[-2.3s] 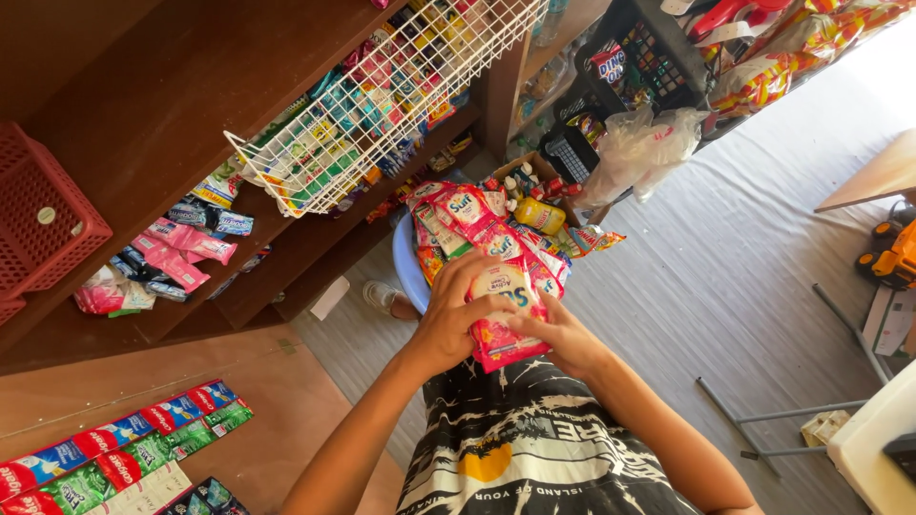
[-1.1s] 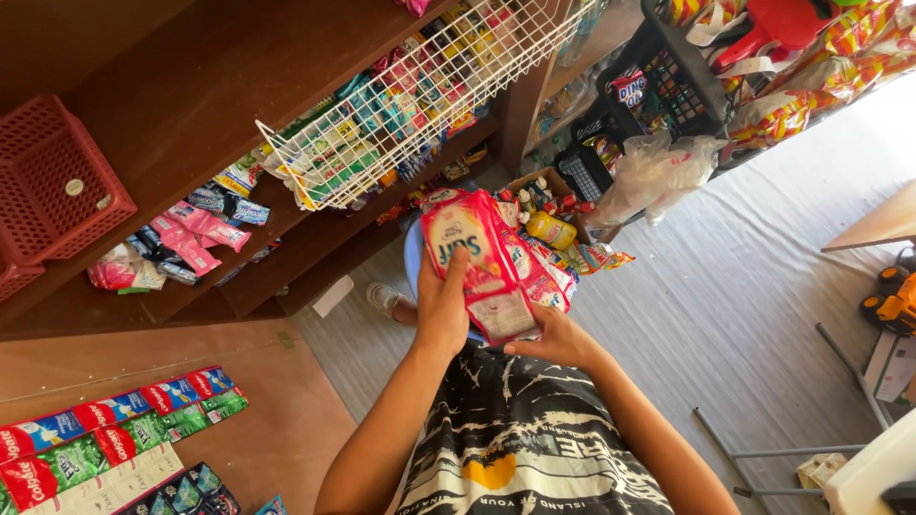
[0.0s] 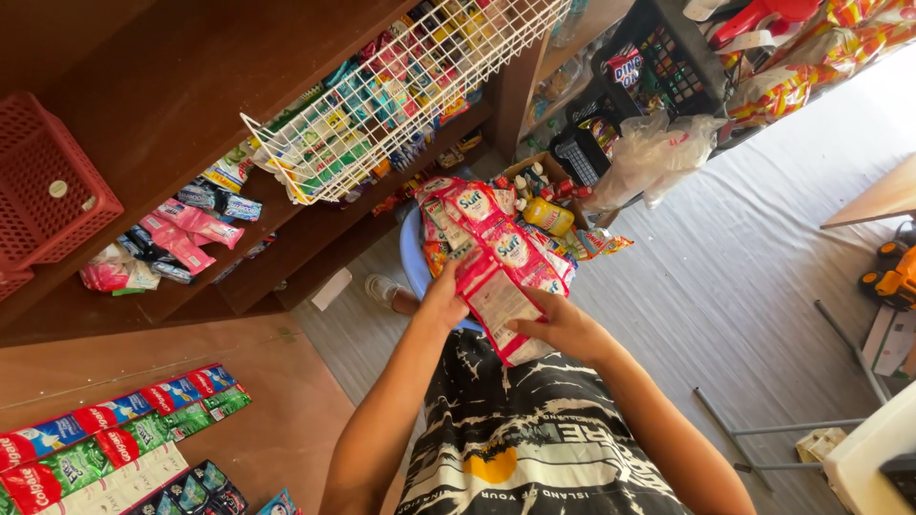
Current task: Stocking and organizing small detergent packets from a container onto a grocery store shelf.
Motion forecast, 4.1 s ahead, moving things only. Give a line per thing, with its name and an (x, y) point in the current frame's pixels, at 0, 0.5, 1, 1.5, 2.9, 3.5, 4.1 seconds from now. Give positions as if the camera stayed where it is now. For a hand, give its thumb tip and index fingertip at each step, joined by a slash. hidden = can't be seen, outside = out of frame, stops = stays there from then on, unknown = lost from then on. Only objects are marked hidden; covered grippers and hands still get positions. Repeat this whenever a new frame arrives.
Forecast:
pink Surf detergent sachet strip: (498, 303) (472, 266) (512, 300) (499, 270) (489, 274) (501, 279) (508, 282)
left hand: (457, 253)/(472, 254) (456, 248)/(426, 218) (477, 280)/(480, 250) (504, 262)/(501, 239) (439, 244)/(465, 227) (459, 259)/(508, 244) (466, 265)/(517, 259)
right hand: (510, 326)/(509, 297) (534, 302)/(524, 296) (533, 321)/(528, 295) (509, 314)/(533, 251) (553, 337)/(535, 300) (526, 285)/(533, 274) (535, 301)/(546, 271)

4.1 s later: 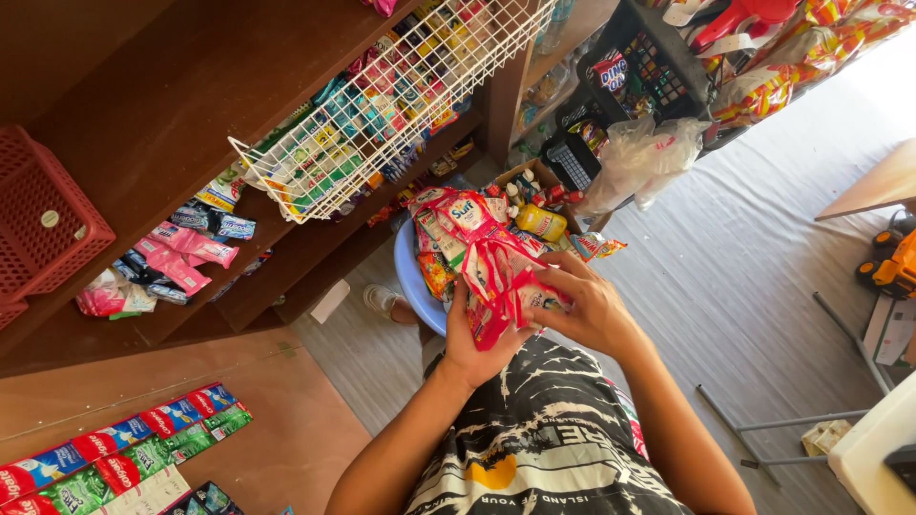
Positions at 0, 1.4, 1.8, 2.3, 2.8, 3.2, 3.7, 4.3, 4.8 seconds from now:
pink Surf detergent sachet strip: (501, 290) (523, 320) (510, 327) (523, 324) (491, 277) (487, 264) (430, 284) (345, 226) (297, 172)
left hand: (459, 275)/(510, 267) (491, 295)/(514, 291) (487, 297)/(504, 315) (516, 304)/(504, 282) (459, 267)/(481, 255) (466, 281)/(453, 254) (454, 287)/(448, 260) (360, 230)/(367, 217) (323, 191)/(344, 187)
right hand: (528, 309)/(538, 279) (534, 315)/(543, 284) (514, 323)/(534, 291) (521, 312)/(511, 303) (514, 297)/(523, 266) (489, 293)/(507, 248) (460, 282)/(467, 242) (381, 243)/(389, 236) (336, 209)/(376, 171)

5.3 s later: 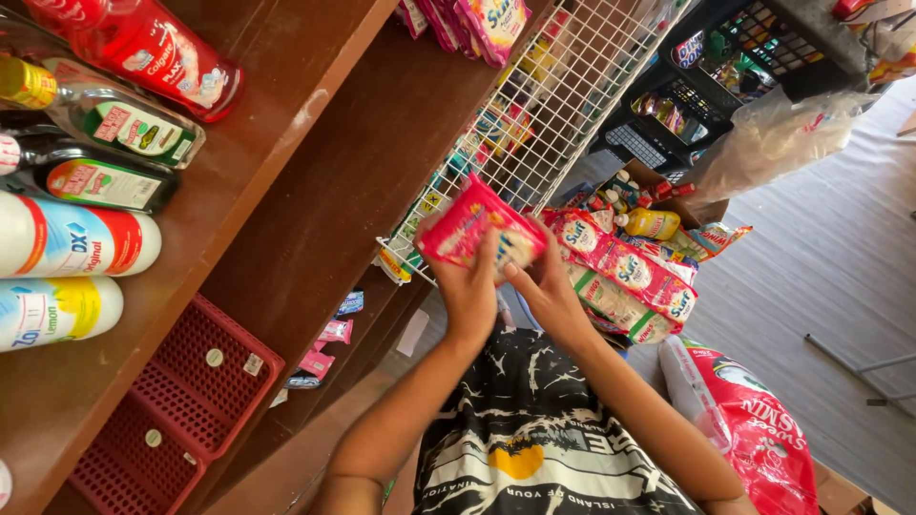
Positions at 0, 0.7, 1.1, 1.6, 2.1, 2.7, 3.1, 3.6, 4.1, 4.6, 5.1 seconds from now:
pink Surf detergent sachet strip: (482, 235) (387, 29) (385, 49) (369, 16) outside hidden hidden hidden hidden hidden hidden
pink Surf detergent sachet strip: (615, 262) (615, 262) (615, 262) (615, 262) (615, 262) (615, 262) (615, 262) (684, 235) (815, 288) (828, 326) (849, 351)
left hand: (489, 230)/(457, 213) (368, 22)/(355, 15) (361, 46)/(344, 45) (364, 36)/(320, 44) (498, 227)/(503, 225) (630, 265)/(617, 249) (657, 283)/(642, 267) (651, 295)/(635, 281) (670, 290)/(656, 282) (711, 296)/(694, 274) (715, 306)/(705, 288)
right hand: (507, 263)/(517, 224) (535, 271)/(565, 218) (533, 276)/(555, 228) (564, 275)/(557, 264) (643, 272)/(630, 273) (667, 257)/(669, 246) (649, 257)/(654, 241) (661, 261)/(664, 253) (688, 250)/(681, 242) (690, 254)/(669, 232) (702, 290)/(678, 298)

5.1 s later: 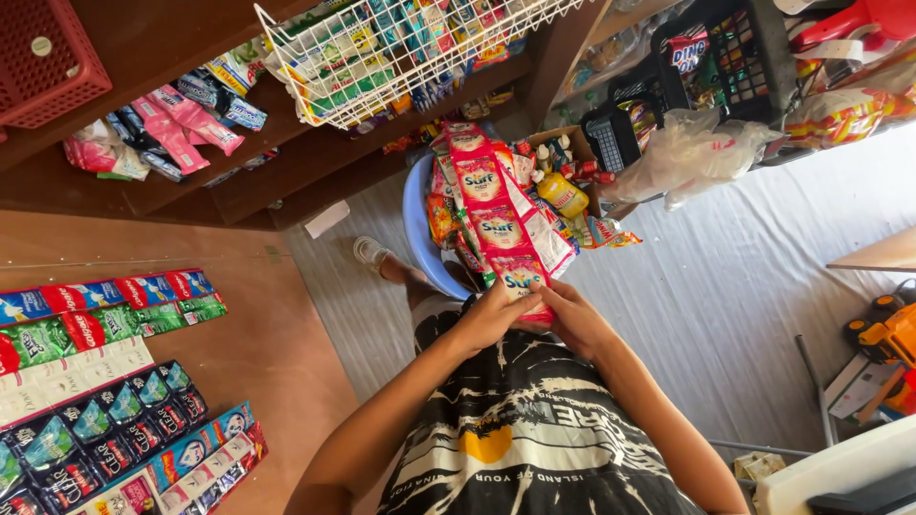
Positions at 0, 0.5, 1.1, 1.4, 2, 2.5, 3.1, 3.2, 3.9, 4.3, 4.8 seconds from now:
pink Surf detergent sachet strip: (498, 232) (493, 237) (517, 235) (523, 248) (501, 267) (485, 279) (498, 277) (501, 285) (495, 299) (460, 265) (445, 271)
left hand: (536, 296)/(542, 280) (509, 301)/(518, 289) (509, 308)/(514, 289) (524, 316)/(528, 299) (518, 308)/(521, 281) (504, 331)/(510, 301) (499, 306)/(494, 286) (503, 299)/(501, 280) (519, 315)/(487, 254) (490, 274)/(483, 243) (432, 234)/(420, 216)
right hand: (539, 283)/(520, 287) (522, 266)/(507, 272) (512, 233)/(502, 222) (517, 245)/(508, 236) (529, 250)/(526, 232) (482, 270)/(470, 240) (512, 300)/(495, 273) (510, 300)/(497, 277) (528, 271)/(522, 265) (540, 270)/(510, 212) (495, 312)/(495, 302)

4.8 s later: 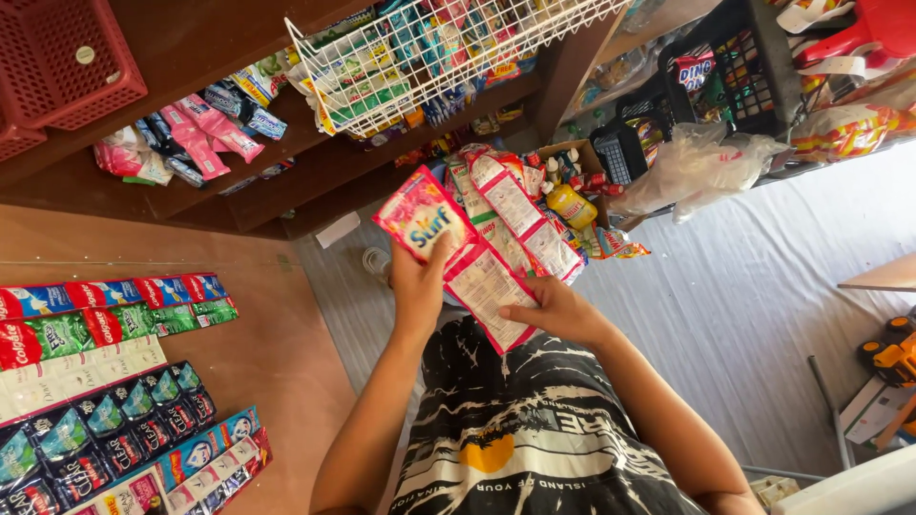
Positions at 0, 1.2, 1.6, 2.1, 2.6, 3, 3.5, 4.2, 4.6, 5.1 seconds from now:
pink Surf detergent sachet strip: (458, 263) (498, 272) (478, 262) (454, 258) (443, 247) (493, 274) (518, 263) (477, 263) (452, 251) (464, 263)
left hand: (443, 236)/(430, 219) (506, 269)/(501, 242) (498, 263)/(488, 225) (407, 213)/(424, 209) (421, 209)/(413, 187) (481, 255)/(480, 221) (510, 316)/(509, 262) (489, 261)/(466, 220) (400, 211)/(412, 200) (414, 231)/(430, 221)
right hand: (503, 314)/(503, 305) (517, 300)/(510, 281) (496, 313)/(493, 284) (511, 318)/(502, 296) (502, 313)/(494, 306) (532, 270)/(514, 274) (537, 277)/(521, 268) (495, 314)/(492, 294) (510, 291)/(517, 248) (520, 296)/(530, 250)

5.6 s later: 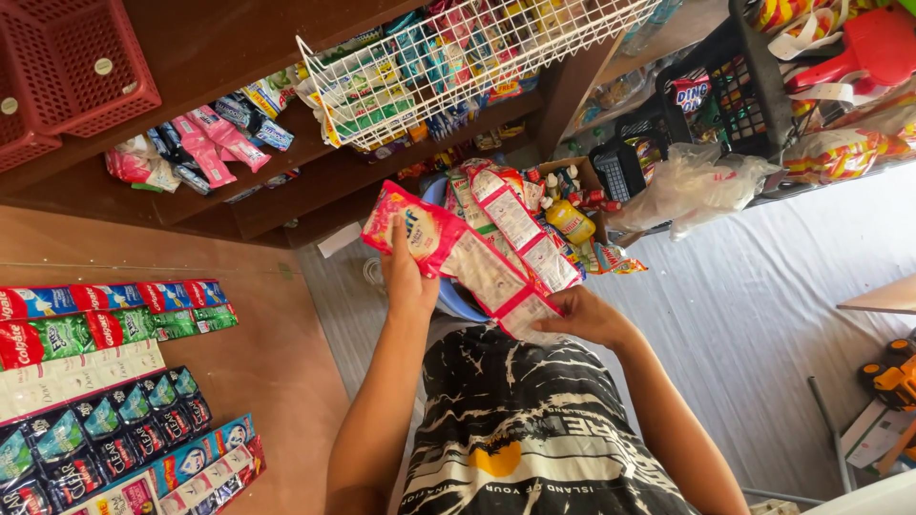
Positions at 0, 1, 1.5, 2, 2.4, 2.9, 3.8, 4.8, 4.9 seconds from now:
pink Surf detergent sachet strip: (452, 252) (517, 279) (500, 284) (513, 289) (506, 288) (557, 263) (533, 286) (519, 276) (527, 277)
left hand: (397, 221)/(403, 213) (495, 286)/(511, 263) (477, 271)/(482, 250) (497, 276)/(503, 260) (485, 269)/(501, 257) (546, 287)/(541, 247) (530, 301)/(515, 264) (525, 294)/(485, 236) (547, 333)/(492, 229)
right hand: (537, 327)/(535, 321) (555, 207)/(529, 207) (518, 313)/(514, 298) (549, 285)/(550, 237) (545, 305)/(537, 285) (543, 318)/(557, 259) (581, 277)/(569, 242) (548, 258)/(538, 238) (561, 259)/(537, 247)

